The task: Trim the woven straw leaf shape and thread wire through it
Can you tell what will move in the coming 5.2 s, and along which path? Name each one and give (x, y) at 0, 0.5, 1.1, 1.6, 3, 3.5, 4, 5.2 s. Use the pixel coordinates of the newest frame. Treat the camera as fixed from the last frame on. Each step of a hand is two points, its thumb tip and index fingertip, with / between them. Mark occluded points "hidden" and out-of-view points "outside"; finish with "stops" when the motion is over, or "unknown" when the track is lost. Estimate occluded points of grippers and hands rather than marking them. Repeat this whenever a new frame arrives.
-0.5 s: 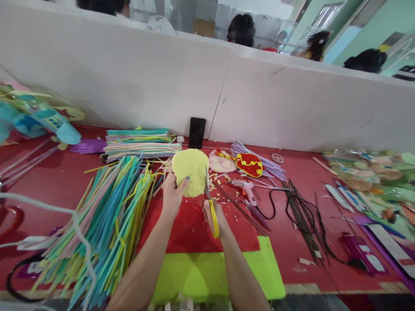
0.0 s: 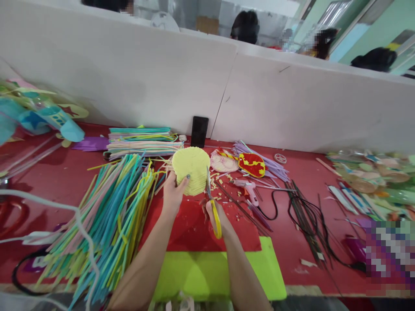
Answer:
yellow and cream woven leaf shape: (191, 169) (190, 168) (192, 169) (192, 169) (192, 169) (186, 167) (203, 178) (207, 181)
yellow-handled scissors: (214, 202) (214, 202) (214, 202) (214, 202) (213, 201) (221, 197) hidden (235, 193)
left hand: (188, 177)/(185, 170) (195, 181)/(189, 170) (195, 182)/(190, 172) (196, 182)/(191, 173) (195, 182)/(190, 173) (187, 178)/(182, 168) (200, 186)/(198, 177) (202, 189)/(201, 180)

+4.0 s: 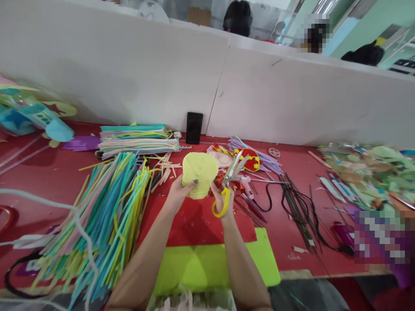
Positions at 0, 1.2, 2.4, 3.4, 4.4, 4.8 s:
yellow and cream woven leaf shape: (199, 174) (202, 177) (190, 166) stops
yellow-handled scissors: hidden (231, 187) (232, 186) (212, 197) stops
left hand: (195, 182)/(194, 173) (198, 184)/(196, 176) (188, 178)/(185, 168) stops

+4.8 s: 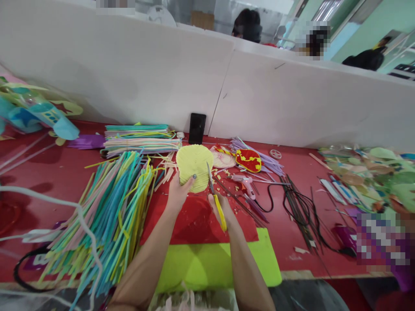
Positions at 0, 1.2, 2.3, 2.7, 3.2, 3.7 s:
yellow-handled scissors: (215, 196) (216, 197) (231, 183) (217, 196) stops
left hand: (195, 177)/(191, 168) (193, 176)/(188, 167) (198, 179)/(195, 171) (188, 174)/(182, 165) (196, 178)/(192, 169) (196, 178)/(192, 171)
right hand: (209, 196)/(212, 204) (210, 197)/(204, 198) (217, 177)/(216, 178) (210, 196)/(208, 196) stops

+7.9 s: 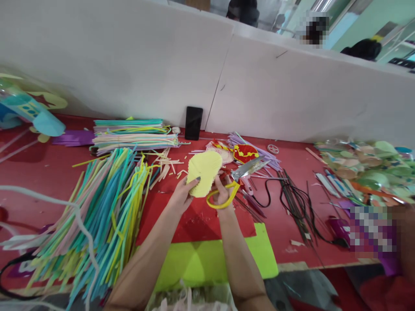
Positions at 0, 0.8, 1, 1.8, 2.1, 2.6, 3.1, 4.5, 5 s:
yellow and cream woven leaf shape: (204, 173) (197, 168) (198, 170) (197, 169) (194, 179) (199, 171) (189, 163) (189, 166) (189, 166)
yellow-handled scissors: (233, 180) (226, 180) (232, 178) (235, 176) (236, 180) (237, 182) (213, 194) (218, 184) (217, 185)
left hand: (200, 179)/(200, 174) (196, 177)/(193, 169) (196, 176)/(194, 171) (196, 180)/(194, 173) (191, 175)/(194, 168) (197, 178)/(195, 169) (188, 174)/(183, 166) (183, 173)/(181, 164) (184, 173)/(183, 164)
right hand: (215, 176)/(217, 174) (215, 176)/(219, 175) (214, 174)/(218, 175) (219, 176)/(219, 175) (219, 177)/(221, 177) (220, 178)/(221, 177) (205, 193)/(205, 193) (215, 190)/(223, 181) (216, 191)/(222, 186)

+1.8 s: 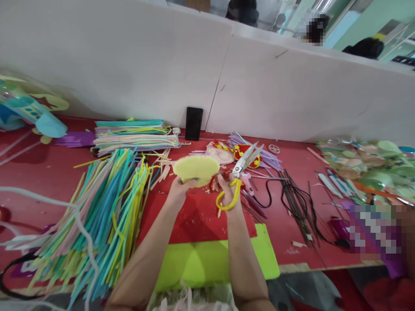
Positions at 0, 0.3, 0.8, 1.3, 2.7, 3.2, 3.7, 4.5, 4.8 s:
yellow and cream woven leaf shape: (196, 169) (194, 179) (199, 172) (189, 163) stops
yellow-handled scissors: (235, 176) (236, 180) (237, 182) (213, 195) (218, 185) stops
left hand: (195, 180)/(194, 173) (191, 175)/(194, 168) (197, 178)/(195, 169) (188, 175)/(183, 166) stops
right hand: (219, 176)/(219, 175) (218, 177)/(221, 177) (220, 178)/(221, 177) (205, 194)/(205, 194) (215, 190)/(224, 181) (216, 191)/(222, 186) (216, 192)/(222, 190) stops

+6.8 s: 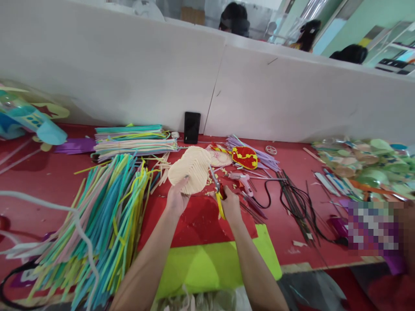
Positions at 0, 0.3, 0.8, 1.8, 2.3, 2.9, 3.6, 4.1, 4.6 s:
yellow and cream woven leaf shape: (191, 169) (185, 167) (189, 167) (201, 189) (195, 185) (191, 181) (194, 186) (193, 191) (194, 190)
yellow-handled scissors: (218, 190) (223, 196) (220, 210) (223, 218) (222, 214) (233, 207) (222, 211) (223, 205) (223, 207)
left hand: (188, 177)/(184, 168) (184, 176)/(180, 167) (187, 177)/(182, 167) (194, 190)/(195, 182) (189, 186)/(189, 178) (183, 181)/(180, 174) (186, 184)/(184, 178) stops
right hand: (214, 192)/(219, 193) (216, 192)/(218, 193) (223, 203)/(225, 198) (214, 177)/(211, 181) (230, 220)/(229, 208) (229, 212)/(233, 211) (214, 215)/(213, 214) (219, 213)/(223, 195) (219, 212)/(222, 202)

